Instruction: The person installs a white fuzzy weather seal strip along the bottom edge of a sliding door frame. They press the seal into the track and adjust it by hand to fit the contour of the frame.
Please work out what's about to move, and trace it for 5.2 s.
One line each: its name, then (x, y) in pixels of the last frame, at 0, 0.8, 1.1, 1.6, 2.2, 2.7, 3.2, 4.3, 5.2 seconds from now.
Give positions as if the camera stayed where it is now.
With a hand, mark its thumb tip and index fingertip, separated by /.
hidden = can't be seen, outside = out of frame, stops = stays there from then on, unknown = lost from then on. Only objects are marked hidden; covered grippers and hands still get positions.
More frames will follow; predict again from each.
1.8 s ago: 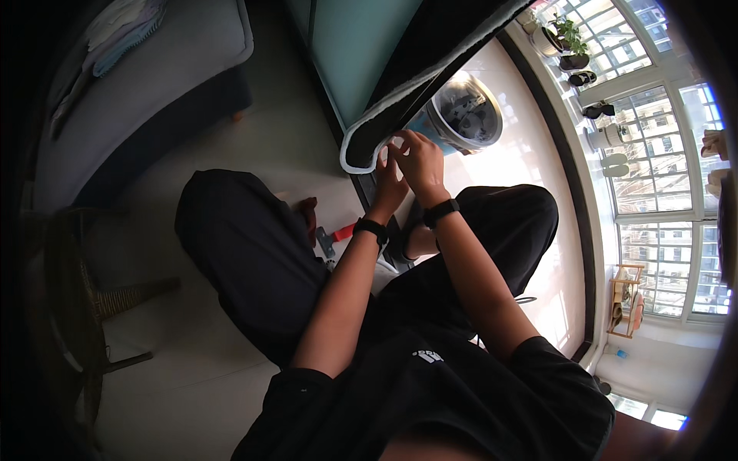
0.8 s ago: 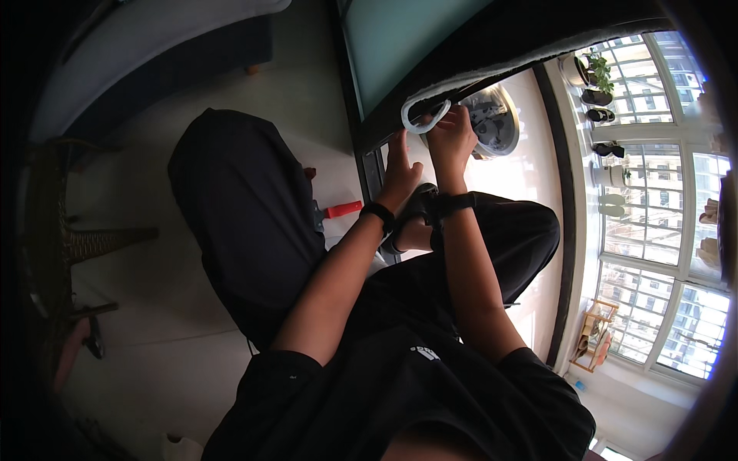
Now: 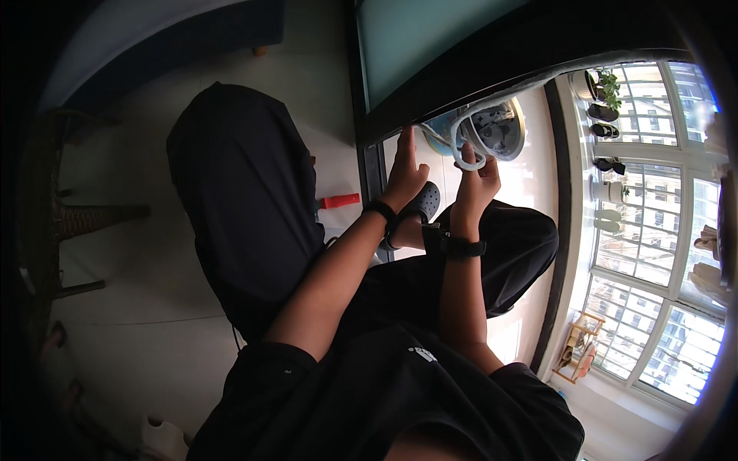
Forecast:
white fuzzy weather seal strip: (490, 100) (477, 91) (448, 81) (521, 97) (558, 121) (588, 139) (619, 153) (628, 158) (362, 64)
right hand: (468, 146)/(468, 152) (446, 123)/(456, 113) (471, 128)/(480, 121) (487, 83)/(494, 91) (522, 86)/(529, 87) (547, 109)/(533, 97) (573, 131)/(552, 98) (579, 129)/(566, 99) (425, 132)/(441, 124)

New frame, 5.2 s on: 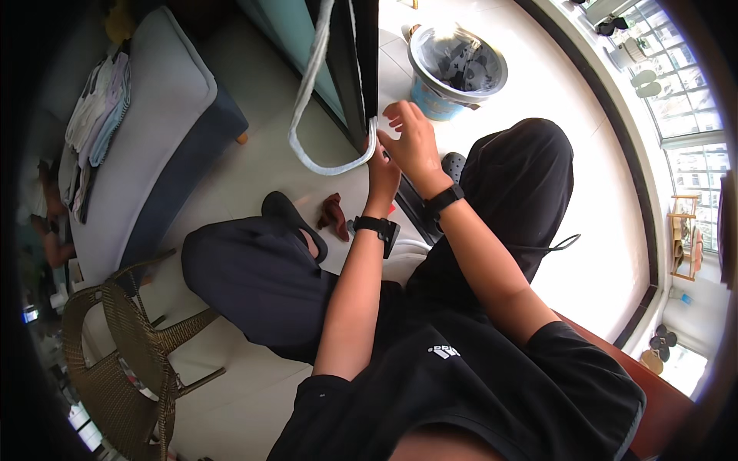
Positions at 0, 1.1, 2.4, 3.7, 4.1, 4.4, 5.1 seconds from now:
white fuzzy weather seal strip: (297, 115) (329, 102) (345, 77) (234, 96) (183, 118) (176, 100) (216, 87)
left hand: (403, 145)/(384, 127) (396, 139)/(388, 135) (394, 130)/(382, 122) (381, 135)/(373, 130) (363, 126)/(357, 130) (348, 124)/(345, 126) (360, 143)/(357, 136)
right hand: (383, 132)/(390, 115) (378, 141)/(382, 134) (382, 125)/(385, 117) (376, 131)/(381, 128) (390, 150)/(389, 148) (374, 151)/(375, 148) (371, 134)/(366, 135)

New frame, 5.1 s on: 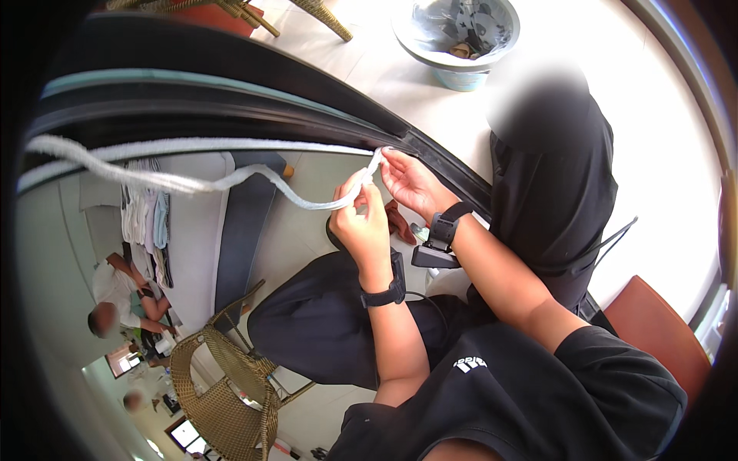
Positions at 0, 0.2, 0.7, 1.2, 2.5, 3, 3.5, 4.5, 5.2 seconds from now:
white fuzzy weather seal strip: (213, 186) (227, 168) (237, 156) (245, 173) (279, 178) (278, 179) (293, 185) (322, 186) (305, 186)
left hand: (366, 181)/(361, 172) (367, 183)/(364, 173) (368, 179)/(364, 172) (386, 157)/(389, 157) (396, 143)/(389, 144) (391, 147)/(388, 144) (398, 136)/(384, 136) (388, 147)/(384, 156) (398, 142)/(399, 140)
right hand: (388, 150)/(384, 152) (390, 149)/(386, 152) (395, 149)/(390, 150) (397, 156)/(392, 159) (482, 66)/(477, 63) (490, 61)/(484, 57) (494, 64)/(481, 51) (486, 69)/(475, 57) (488, 66)/(477, 55)

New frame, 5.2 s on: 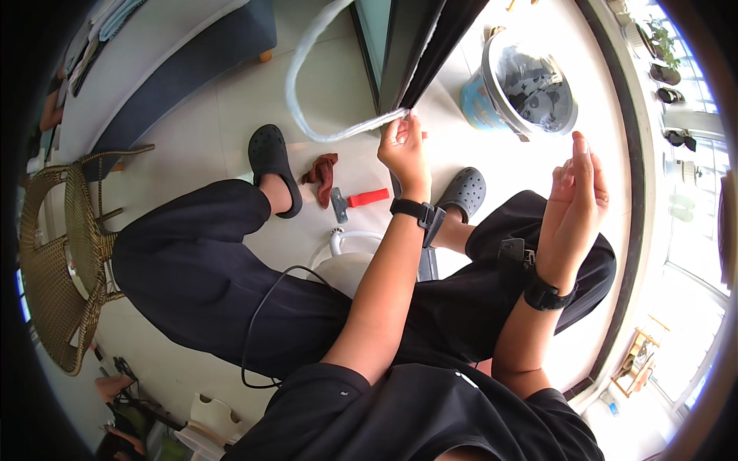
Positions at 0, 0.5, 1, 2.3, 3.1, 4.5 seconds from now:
white fuzzy weather seal strip: (292, 75) (315, 89) (312, 61) (319, 76) (334, 60) (437, 8)
left hand: (412, 114)/(412, 113) (406, 115)/(410, 113) (412, 114)/(409, 107) (410, 115)/(408, 111) (430, 125)/(415, 93) (452, 150)/(420, 104)
right hand: (583, 150)/(578, 135) (588, 152)/(582, 135) (587, 148)/(580, 131) (418, 129)/(420, 114) (450, 114)/(448, 101) (432, 87)/(447, 91)

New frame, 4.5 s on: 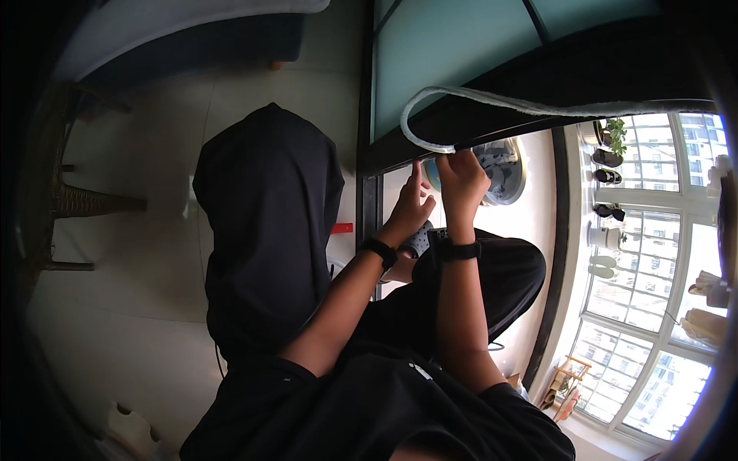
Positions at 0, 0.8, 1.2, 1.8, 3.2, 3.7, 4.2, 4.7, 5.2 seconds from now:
white fuzzy weather seal strip: (461, 92) (504, 100) (504, 100) (504, 100) (500, 101) (494, 95) (501, 96) (496, 91) (488, 90)
left hand: (431, 200)/(416, 159) (430, 201)/(417, 151) (425, 201)/(413, 151) (425, 196)/(422, 148) (430, 196)/(428, 158) (441, 195)/(433, 150) (438, 192)/(428, 146) (438, 190)/(430, 144) (425, 171)/(429, 147)
right hand: (443, 152)/(450, 157) (531, 385)/(535, 354) outside (444, 197)/(453, 189) (425, 160)/(434, 164) (439, 161)/(444, 159) (449, 168)/(453, 163) (452, 169)/(455, 162) (438, 158)/(438, 156)

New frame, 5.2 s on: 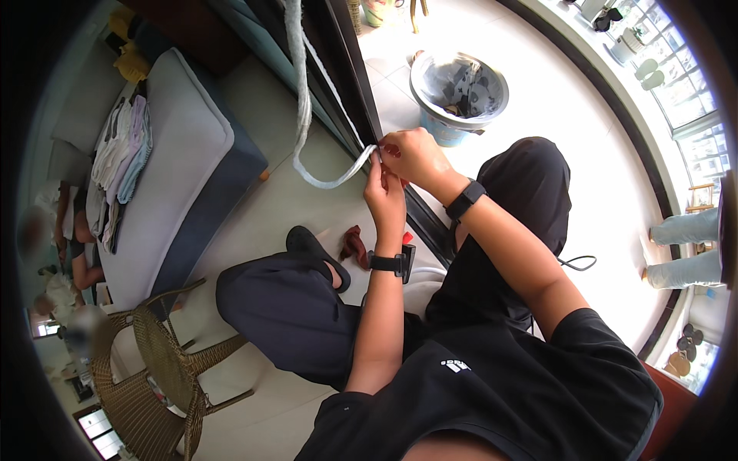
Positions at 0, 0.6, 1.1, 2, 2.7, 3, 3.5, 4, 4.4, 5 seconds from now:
white fuzzy weather seal strip: (303, 121) (282, 82) (262, 77) (269, 75) (272, 77) (276, 78) (285, 80) (295, 82) (306, 92) (309, 101)
left hand: (391, 168)/(378, 148) (384, 186)/(369, 148) (376, 179)/(370, 150) (377, 179)/(372, 153) stops
right hand: (386, 152)/(388, 148) (383, 164)/(383, 150) (379, 165)/(379, 151) (382, 171)/(381, 155) (384, 168)/(384, 156) (383, 166)/(384, 156) (383, 165)/(385, 156) (380, 165)/(381, 153) (381, 167)/(379, 155) (383, 170)/(383, 157)

